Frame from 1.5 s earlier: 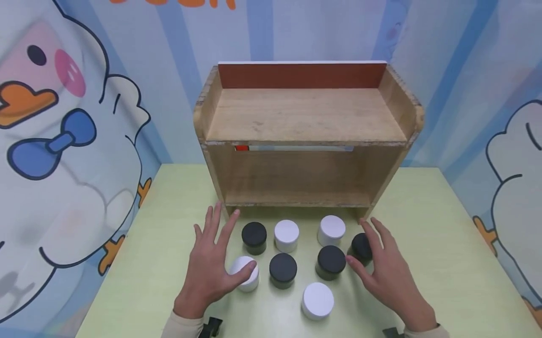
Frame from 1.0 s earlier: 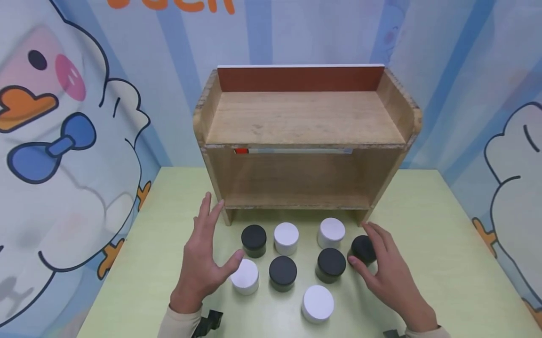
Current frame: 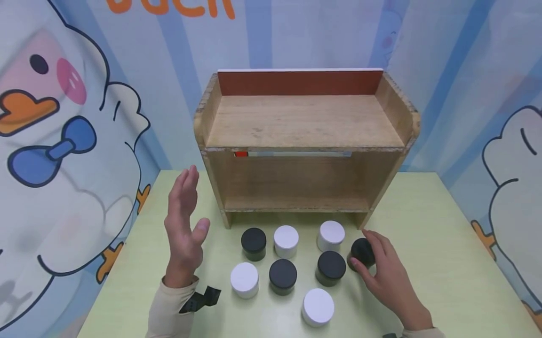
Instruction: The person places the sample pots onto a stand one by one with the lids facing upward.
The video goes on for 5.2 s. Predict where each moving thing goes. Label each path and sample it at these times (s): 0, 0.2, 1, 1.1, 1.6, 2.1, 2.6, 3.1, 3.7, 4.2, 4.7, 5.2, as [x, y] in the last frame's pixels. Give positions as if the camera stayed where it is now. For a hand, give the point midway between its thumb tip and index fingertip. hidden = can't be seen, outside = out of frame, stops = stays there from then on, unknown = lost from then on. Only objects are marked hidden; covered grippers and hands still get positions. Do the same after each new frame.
left hand: [203, 191] [200, 182] [198, 168] [198, 167] [197, 161] [197, 153] [201, 137] [205, 119] [209, 110] stops

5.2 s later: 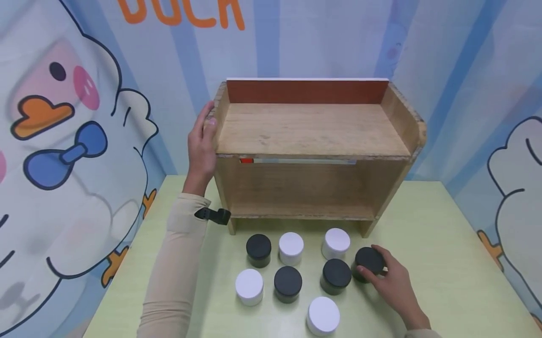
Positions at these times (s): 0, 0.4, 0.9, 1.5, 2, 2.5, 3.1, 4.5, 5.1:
black sample pot: [368, 264] [369, 263] [370, 251] [364, 239] [363, 232] [364, 227] [361, 219] [352, 198] [349, 189]
right hand: [357, 249] [358, 248] [359, 236] [353, 225] [352, 217] [353, 212] [350, 206] [342, 183] [339, 175]

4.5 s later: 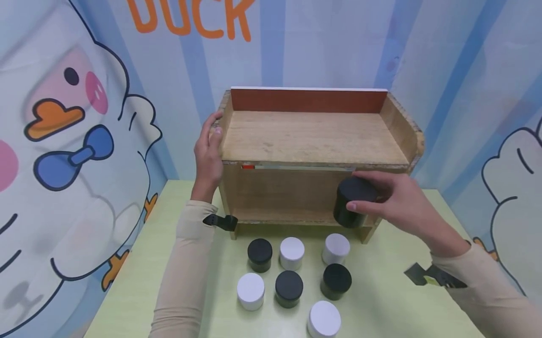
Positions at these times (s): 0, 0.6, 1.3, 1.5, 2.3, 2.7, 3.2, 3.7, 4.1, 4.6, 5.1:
black sample pot: [354, 202] [351, 193] [349, 169] [348, 165] [339, 150] [332, 142] [320, 136] [301, 130] [297, 125] [280, 120] [269, 115]
right hand: [344, 188] [341, 179] [340, 157] [338, 153] [327, 139] [320, 131] [310, 126] [294, 120] [290, 115] [274, 111] [264, 105]

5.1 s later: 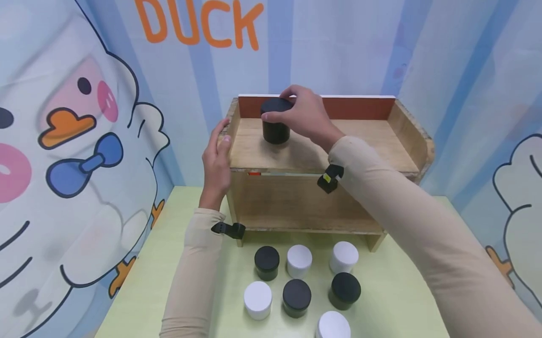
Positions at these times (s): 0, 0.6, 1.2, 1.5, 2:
black sample pot: [276, 121] [269, 119] [265, 117] [263, 117] [258, 116]
right hand: [271, 112] [266, 109] [262, 109] [260, 108] [254, 109]

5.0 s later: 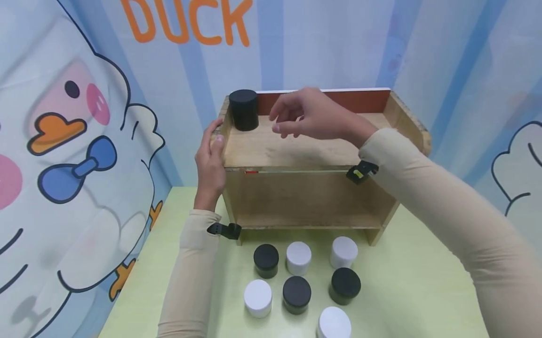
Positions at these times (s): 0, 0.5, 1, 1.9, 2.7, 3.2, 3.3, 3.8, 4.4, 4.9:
right hand: [273, 131] [284, 162] [293, 185] [308, 196] [325, 211] [332, 220] [334, 222] [341, 230] [341, 237] [338, 240]

